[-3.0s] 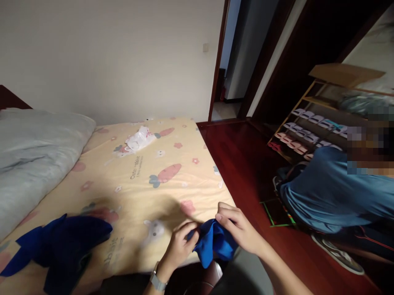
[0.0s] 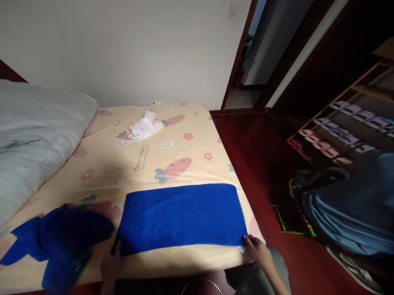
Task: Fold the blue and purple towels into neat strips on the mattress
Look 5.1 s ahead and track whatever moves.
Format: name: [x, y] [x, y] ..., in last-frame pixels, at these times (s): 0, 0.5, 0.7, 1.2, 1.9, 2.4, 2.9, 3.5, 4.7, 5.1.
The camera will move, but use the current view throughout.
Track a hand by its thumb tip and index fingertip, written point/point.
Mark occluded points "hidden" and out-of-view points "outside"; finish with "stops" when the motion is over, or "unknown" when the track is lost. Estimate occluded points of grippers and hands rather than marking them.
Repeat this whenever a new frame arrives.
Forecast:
blue towel with white tag: [182, 217] [184, 227] [181, 226] [177, 226] [174, 228] [159, 236] [150, 241] [151, 231] [207, 259] [197, 188]
left hand: [118, 241]/[116, 242] [113, 257]/[111, 253] unknown
right hand: [245, 235]/[247, 238] [256, 243]/[261, 247] [257, 242]/[258, 243] [238, 190]/[236, 187] [221, 184]/[214, 184] [150, 194]/[145, 196] [129, 201]/[127, 202] [176, 195]/[178, 195] [264, 234]/[254, 225] [247, 170]/[238, 166]

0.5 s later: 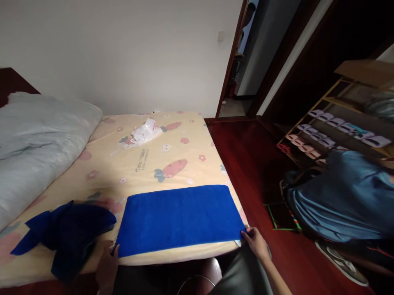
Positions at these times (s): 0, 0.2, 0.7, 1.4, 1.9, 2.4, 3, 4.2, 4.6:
blue towel with white tag: [180, 218] [178, 219] [174, 219] [171, 218] [158, 225] [150, 232] [151, 224] [195, 227] [189, 175]
right hand: [243, 230]/[247, 233] [244, 230]/[245, 231] [228, 186]/[227, 184] [213, 180]/[207, 181] [150, 190]/[146, 192] [131, 198]/[129, 199] [174, 191]/[175, 192] [236, 205]/[232, 202] [224, 160]/[220, 159]

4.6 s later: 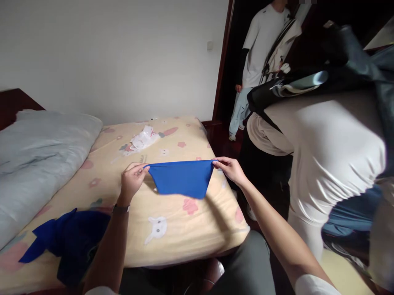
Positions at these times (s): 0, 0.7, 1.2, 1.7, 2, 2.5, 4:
blue towel with white tag: [182, 178] [187, 205] [188, 212] [187, 206] stops
left hand: [148, 168]/[148, 166] [161, 239]/[168, 236] [164, 244]/[169, 241] [164, 229]/[165, 228] [164, 223]/[165, 224] [165, 227]/[164, 225] [165, 230]/[168, 223]
right hand: [214, 162]/[212, 161] [215, 227]/[211, 226] [218, 238]/[212, 233] [216, 222]/[214, 222] [214, 215]/[213, 216] [214, 219]/[214, 217] [214, 219]/[210, 215]

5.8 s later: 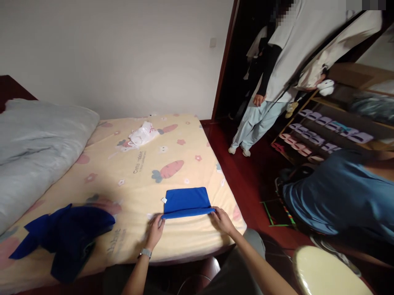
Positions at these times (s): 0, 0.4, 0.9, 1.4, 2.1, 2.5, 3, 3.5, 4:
blue towel with white tag: [187, 202] [188, 207] [187, 208] [188, 204] [188, 200] [187, 199] [188, 198] [191, 211] [187, 211]
left hand: [164, 219]/[165, 215] [165, 214]/[166, 215] [161, 222]/[165, 212] [164, 214]/[167, 208] [167, 197]/[166, 201] [170, 200]/[166, 207] [171, 209]/[177, 197] unknown
right hand: [213, 212]/[210, 208] [211, 208]/[210, 206] [213, 214]/[210, 209] [212, 211]/[209, 205] [208, 194]/[209, 195] [205, 196]/[206, 199] [197, 195]/[197, 192] [191, 207]/[192, 199] [188, 209]/[187, 201]

